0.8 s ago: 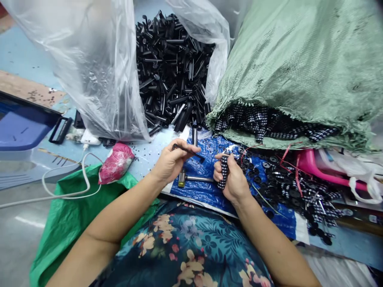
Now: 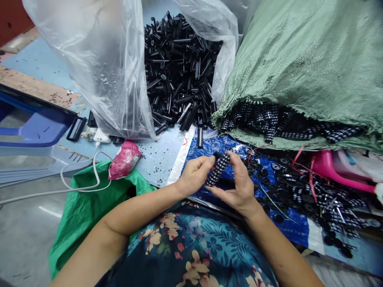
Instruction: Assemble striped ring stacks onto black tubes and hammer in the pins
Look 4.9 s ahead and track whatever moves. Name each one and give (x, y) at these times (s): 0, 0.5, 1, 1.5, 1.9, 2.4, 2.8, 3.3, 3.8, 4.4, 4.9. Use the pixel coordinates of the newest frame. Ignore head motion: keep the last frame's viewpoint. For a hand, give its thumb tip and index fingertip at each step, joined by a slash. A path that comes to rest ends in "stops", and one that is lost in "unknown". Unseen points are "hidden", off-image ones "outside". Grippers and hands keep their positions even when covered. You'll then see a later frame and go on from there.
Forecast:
small mallet with yellow tip: (219, 183) (219, 183) (219, 183) (215, 175) (209, 168) (203, 189) (215, 182) stops
black plastic tube: (212, 162) (214, 169) (210, 174) (185, 157) (185, 159) (141, 183) hidden hidden hidden hidden hidden
black and white striped ring stack: (218, 170) (217, 174) (212, 175) (185, 158) (185, 161) (141, 185) hidden hidden hidden hidden hidden
black plastic tube: (200, 136) (200, 136) (200, 136) (200, 136) (200, 136) (200, 136) (200, 135) (190, 133) (182, 132) (210, 153) (210, 160)
black and white striped ring stack: hidden hidden hidden hidden hidden hidden hidden (247, 120) (247, 160) (235, 168) (217, 167)
left hand: (218, 159)/(214, 172) (220, 163)/(217, 169) (217, 165)/(214, 169) (188, 160)/(187, 159) (190, 166)/(184, 162) (150, 189)/(147, 180) (202, 139)/(192, 141) (190, 138)/(187, 140) (179, 138)/(182, 133) (218, 155)/(216, 154) (223, 164)/(215, 171)
right hand: (211, 186)/(236, 160) (208, 188)/(232, 166) (206, 189)/(223, 161) (223, 183)/(221, 176) (219, 177)/(215, 168) (211, 191)/(210, 184) (238, 140)/(237, 140) (241, 120)/(244, 116) (256, 154)/(244, 149) (248, 155)/(232, 154) (212, 184)/(231, 156)

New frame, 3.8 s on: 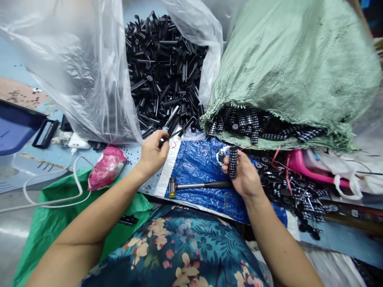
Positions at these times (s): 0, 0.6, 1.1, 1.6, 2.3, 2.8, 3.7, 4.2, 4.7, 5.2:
small mallet with yellow tip: (202, 185) (202, 185) (202, 185) (202, 185) (204, 169) (181, 188) (206, 183) stops
black plastic tube: (171, 136) (198, 158) (199, 165) (201, 173) (177, 164) (174, 166) hidden hidden hidden hidden
black and white striped ring stack: (233, 162) (222, 171) (206, 172) (203, 175) (177, 166) (174, 168) hidden hidden hidden hidden
black plastic tube: hidden hidden hidden hidden hidden hidden (181, 128) (165, 132) (194, 155) (204, 161)
black and white striped ring stack: hidden hidden hidden hidden hidden hidden (262, 126) (255, 139) (230, 162) (215, 161)
left hand: (167, 143)/(170, 138) (206, 160)/(204, 158) (212, 168)/(204, 175) (209, 170)/(208, 167) (180, 170)/(174, 167) (180, 170)/(175, 163) (182, 131)/(182, 133) (167, 132)/(161, 128) (200, 155)/(198, 156) (219, 170)/(210, 170)
right hand: (240, 156)/(230, 152) (233, 158)/(219, 157) (201, 188)/(219, 161) (198, 187)/(213, 170) (211, 177)/(207, 171) (190, 189)/(188, 183) (257, 127)/(262, 122) (252, 152)/(258, 139) (239, 148)/(223, 148) (213, 173)/(230, 144)

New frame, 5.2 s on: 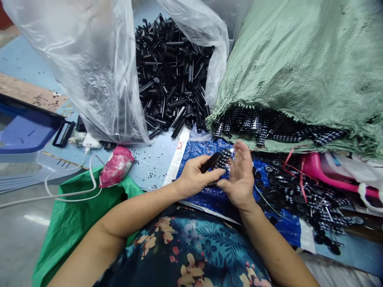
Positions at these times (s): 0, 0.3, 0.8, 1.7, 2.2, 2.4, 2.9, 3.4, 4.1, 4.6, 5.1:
small mallet with yellow tip: (212, 184) (212, 184) (212, 184) (202, 168) (201, 171) (193, 183) (197, 183) (209, 186) stops
black plastic tube: (209, 163) (205, 161) (205, 172) (180, 162) (178, 165) (180, 167) (110, 210) hidden hidden hidden hidden
black and white striped ring stack: (221, 163) (213, 172) (207, 175) (180, 164) (178, 167) (180, 168) (110, 209) hidden hidden hidden hidden
black plastic tube: hidden hidden hidden hidden hidden hidden hidden (179, 124) (189, 159) (208, 162) (206, 162)
black and white striped ring stack: hidden hidden hidden hidden hidden hidden hidden (258, 124) (243, 162) (228, 170) (214, 170)
left hand: (226, 172)/(216, 172) (207, 155)/(209, 169) (214, 169)/(212, 167) (187, 168)/(180, 165) (188, 169)/(182, 165) (189, 170)/(181, 166) (142, 187)/(145, 179) (180, 128)/(179, 131) (200, 151)/(193, 151) (226, 173)/(216, 170) (208, 159)/(208, 170)
right hand: (219, 175)/(237, 145) (204, 188)/(228, 161) (201, 186)/(216, 167) (215, 174)/(213, 168) (215, 177)/(213, 169) (208, 185)/(202, 176) (207, 186)/(206, 180) (255, 128)/(266, 120) (258, 154)/(248, 155) (243, 155)/(226, 156) (206, 187)/(226, 159)

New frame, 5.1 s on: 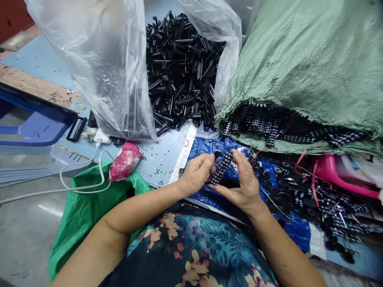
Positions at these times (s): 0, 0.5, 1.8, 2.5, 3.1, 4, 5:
small mallet with yellow tip: (220, 183) (220, 183) (225, 159) (234, 181) (222, 173) (238, 189) (238, 189)
black plastic tube: (214, 160) (215, 171) (186, 159) (198, 160) (116, 206) hidden hidden
black and white striped ring stack: (221, 168) (216, 174) (186, 160) (198, 161) (116, 204) hidden hidden
black plastic tube: hidden hidden hidden hidden hidden (174, 115) (231, 164)
black and white striped ring stack: hidden hidden hidden hidden hidden (281, 131) (254, 173)
left hand: (217, 156)/(216, 168) (225, 167)/(222, 167) (193, 162)/(186, 157) (206, 163)/(197, 155) unknown
right hand: (213, 185)/(236, 157) (209, 183)/(228, 163) (232, 172)/(229, 163) (233, 184)/(227, 173) (232, 180)/(235, 174) (274, 141)/(287, 135) (272, 162)/(251, 160)

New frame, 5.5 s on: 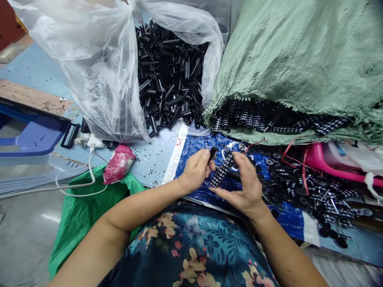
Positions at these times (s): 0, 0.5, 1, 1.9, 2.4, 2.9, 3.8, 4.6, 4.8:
small mallet with yellow tip: (225, 183) (225, 183) (218, 170) (203, 183) (213, 179) (224, 182) stops
black plastic tube: (211, 156) (214, 167) (190, 153) (183, 156) hidden hidden hidden hidden hidden
black and white striped ring stack: (222, 171) (216, 169) (190, 154) (183, 158) hidden hidden hidden hidden hidden
black plastic tube: hidden hidden hidden hidden (169, 120) (173, 129) (221, 158) (217, 163) (215, 167)
black and white striped ring stack: hidden hidden hidden hidden hidden (243, 118) (242, 162) (220, 166) (216, 169)
left hand: (213, 150)/(217, 161) (221, 162)/(218, 162) (197, 157)/(197, 154) (183, 164)/(178, 160) (171, 129)/(168, 128) (179, 131)/(172, 136) (236, 169)/(228, 166) (225, 159)/(223, 161) (224, 163)/(221, 163)
right hand: (211, 185)/(235, 158) (208, 183)/(229, 159) (225, 177)/(225, 165) (212, 187)/(207, 180) (223, 171)/(223, 166) (239, 118)/(249, 110) (255, 151)/(236, 150) (211, 180)/(234, 159) (209, 180)/(227, 158)

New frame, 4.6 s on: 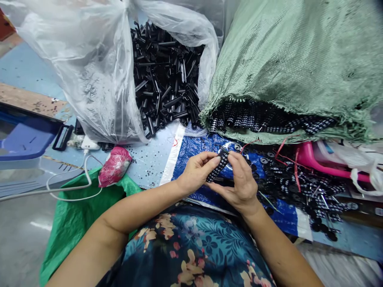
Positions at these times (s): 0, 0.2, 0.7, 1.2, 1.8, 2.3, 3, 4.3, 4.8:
small mallet with yellow tip: (220, 183) (220, 183) (222, 169) (204, 179) (215, 179) (223, 180) (223, 180) (223, 180) (226, 166)
black plastic tube: (215, 163) (212, 167) (189, 156) (187, 158) hidden hidden hidden hidden hidden
black and white striped ring stack: (217, 166) (213, 169) (189, 158) (187, 159) (117, 209) hidden hidden hidden hidden
black plastic tube: hidden hidden hidden hidden hidden (177, 111) (197, 151) (205, 169) (187, 157)
black and white striped ring stack: hidden hidden hidden hidden hidden (251, 119) (236, 165) (205, 172) (188, 158)
left hand: (222, 159)/(220, 161) (221, 163)/(218, 163) (191, 163)/(187, 160) (193, 165)/(185, 159) (158, 158)/(160, 152) (179, 117)/(180, 119) (202, 146)/(199, 146) (214, 164)/(210, 163) (191, 164)/(186, 160)
right hand: (209, 180)/(231, 159) (207, 181)/(224, 158) (227, 178)/(223, 171) (209, 182)/(203, 175) (219, 178)/(222, 172) (248, 123)/(254, 119) (249, 145)/(233, 150) (202, 183)/(219, 159) (225, 175)/(221, 167)

